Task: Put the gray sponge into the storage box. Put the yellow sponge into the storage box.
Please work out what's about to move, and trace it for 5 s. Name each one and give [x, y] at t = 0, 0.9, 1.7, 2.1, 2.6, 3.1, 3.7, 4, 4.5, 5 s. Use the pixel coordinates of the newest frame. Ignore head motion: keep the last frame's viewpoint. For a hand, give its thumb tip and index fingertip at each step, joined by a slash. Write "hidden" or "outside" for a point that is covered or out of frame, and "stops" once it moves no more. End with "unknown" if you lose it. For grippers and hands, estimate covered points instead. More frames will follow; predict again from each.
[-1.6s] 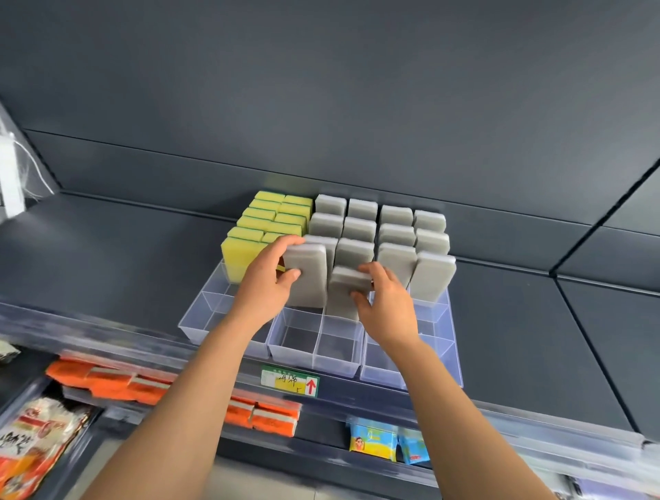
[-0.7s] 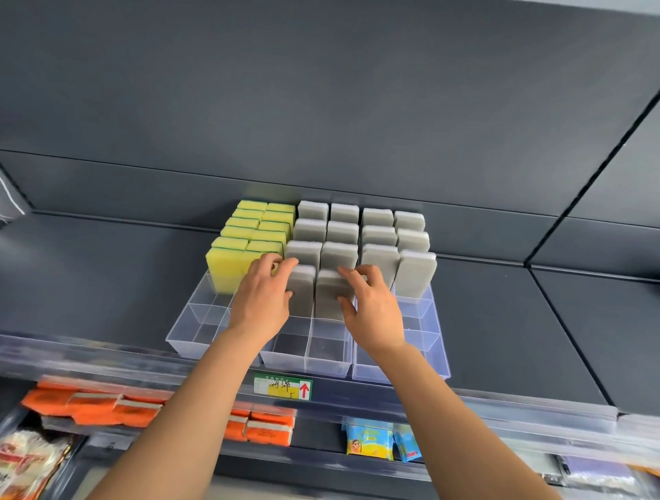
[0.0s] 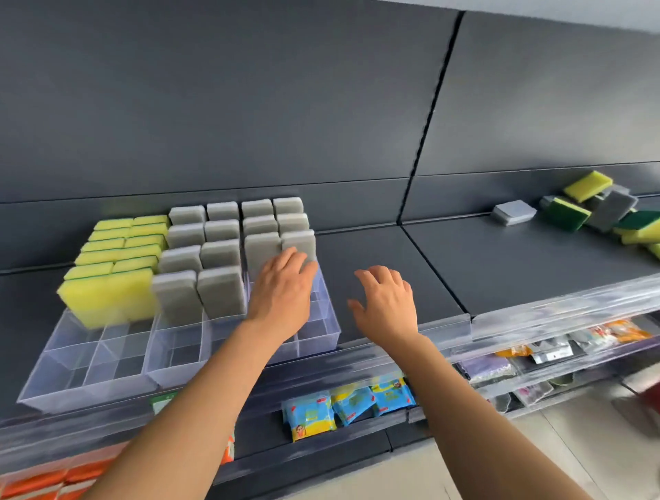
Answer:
yellow sponge with green pad: [566, 214] [566, 214] [566, 214] [569, 223] [576, 214] [574, 244] [498, 297] [452, 349] [322, 395] [150, 355]
yellow sponge with green pad: [639, 224] [639, 224] [639, 224] [639, 218] [626, 214] [610, 221] [539, 261] [483, 300] [354, 329] [186, 293]
left hand: [294, 292]/[305, 272] [545, 269]/[550, 258] [575, 220]/[594, 203] [569, 217]/[573, 215] [595, 215]/[584, 202] [594, 203]/[571, 223] [491, 271]/[492, 270] [443, 323]/[450, 314] [308, 377]/[298, 372] [130, 341]/[114, 330]
right hand: [350, 296]/[357, 269] [591, 292]/[600, 272] [639, 238]/[637, 218] [637, 233]/[622, 222] [639, 220]/[633, 209] [615, 210]/[607, 201] [530, 246]/[528, 240] [468, 277]/[467, 274] [338, 301]/[334, 293] [175, 273]/[170, 259]

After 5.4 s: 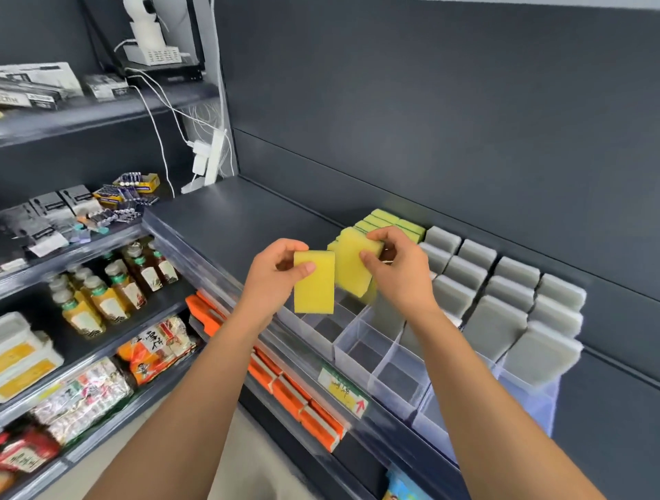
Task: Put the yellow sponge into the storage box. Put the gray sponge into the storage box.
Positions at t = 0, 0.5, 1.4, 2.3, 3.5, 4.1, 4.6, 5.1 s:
yellow sponge with green pad: [315, 281] [315, 258] [328, 275] hidden hidden hidden hidden hidden
yellow sponge with green pad: [356, 262] [350, 269] [351, 289] [359, 293] stops
left hand: [311, 264]/[309, 249] [320, 246]/[320, 232] [324, 270]/[330, 258] [367, 268]/[377, 256] outside outside outside outside
right hand: [363, 252]/[367, 239] [364, 265]/[364, 251] [362, 286]/[368, 277] [415, 294]/[433, 286] outside unknown

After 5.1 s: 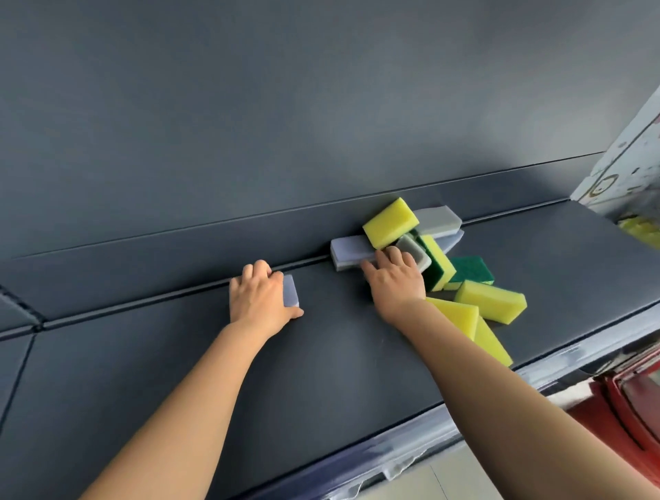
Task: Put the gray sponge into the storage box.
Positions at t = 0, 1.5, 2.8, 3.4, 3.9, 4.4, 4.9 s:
gray sponge: [283, 291] outside outside outside outside outside outside
gray sponge: [409, 253] outside outside outside outside outside outside
left hand: [304, 304]/[281, 277] outside unknown
right hand: [375, 280]/[366, 260] outside outside outside outside outside outside

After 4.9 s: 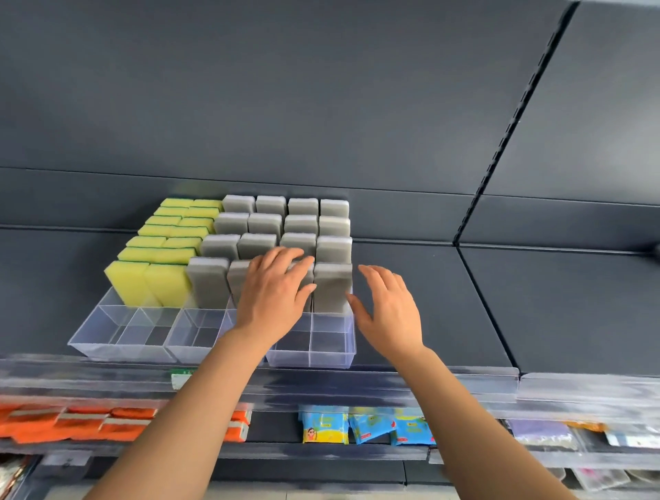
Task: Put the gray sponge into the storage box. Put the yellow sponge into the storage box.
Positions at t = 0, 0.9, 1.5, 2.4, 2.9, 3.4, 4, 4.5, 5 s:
yellow sponge with green pad: hidden outside outside outside outside outside outside [533, 462] [349, 454]
yellow sponge with green pad: hidden outside outside outside outside outside outside [572, 416] [397, 406]
left hand: [306, 288]/[305, 263] [530, 326]/[539, 316] outside outside outside outside outside [528, 450]/[530, 426] [343, 447]/[320, 419]
right hand: [351, 295]/[361, 268] [607, 364]/[619, 341] outside outside outside outside outside [572, 398]/[577, 376] [396, 389]/[394, 363]

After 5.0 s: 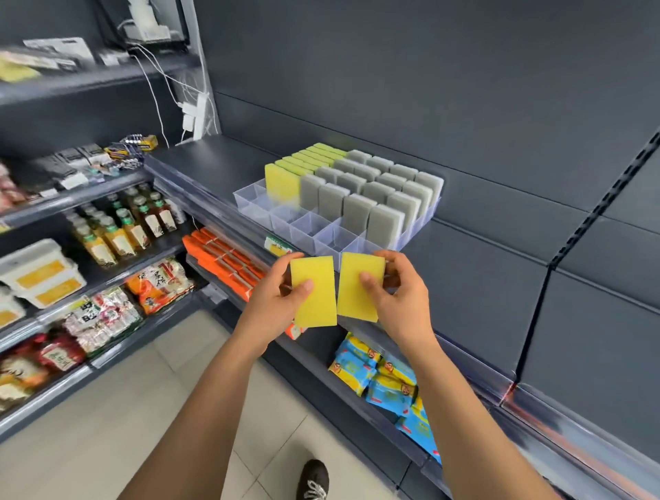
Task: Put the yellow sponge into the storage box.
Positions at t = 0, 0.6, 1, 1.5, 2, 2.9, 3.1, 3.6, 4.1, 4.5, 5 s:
yellow sponge with green pad: [315, 292] [260, 192] [248, 166] [244, 152] [251, 151] [254, 157] [256, 160] [259, 169] [259, 175] [261, 179] [261, 180]
yellow sponge with green pad: [360, 287] [290, 186] [269, 160] [260, 153] [268, 161] [266, 174] [266, 175] stops
left hand: [311, 279]/[306, 253] [262, 191]/[260, 172] [255, 169]/[256, 152] [259, 160]/[263, 141] [263, 160]/[269, 141] [264, 167]/[268, 147] [265, 168]/[272, 150] [264, 177]/[272, 161] [259, 175]/[268, 169] [263, 179]/[268, 174] [261, 178]/[273, 173]
right hand: [363, 273]/[371, 257] [299, 185]/[305, 173] [284, 163]/[290, 150] [279, 160]/[290, 146] [288, 176]/[293, 163] [287, 193]/[286, 183] [284, 193]/[286, 185] [283, 188]/[289, 183] [282, 193]/[283, 183] stops

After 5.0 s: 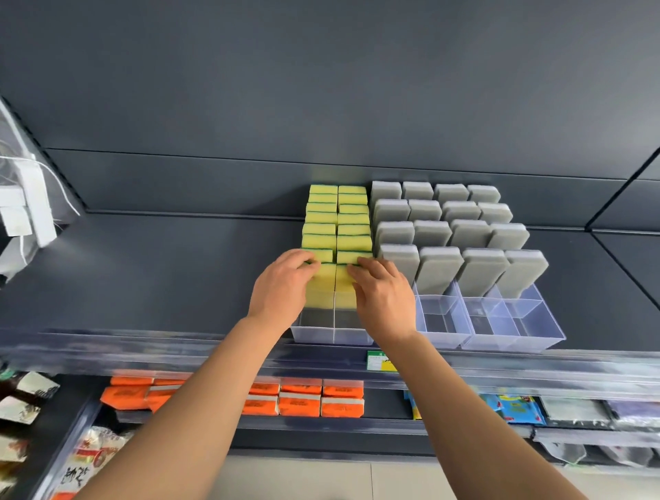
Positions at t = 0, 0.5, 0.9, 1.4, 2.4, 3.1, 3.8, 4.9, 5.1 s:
yellow sponge with green pad: [346, 287] [359, 291] [359, 291] hidden hidden hidden hidden hidden hidden
left hand: [303, 278]/[316, 263] [347, 284]/[356, 256] [445, 333]/[462, 320] [656, 398]/outside outside outside outside outside outside
right hand: [364, 292]/[352, 274] [402, 310]/[408, 282] [520, 364]/[541, 333] outside outside outside outside outside outside

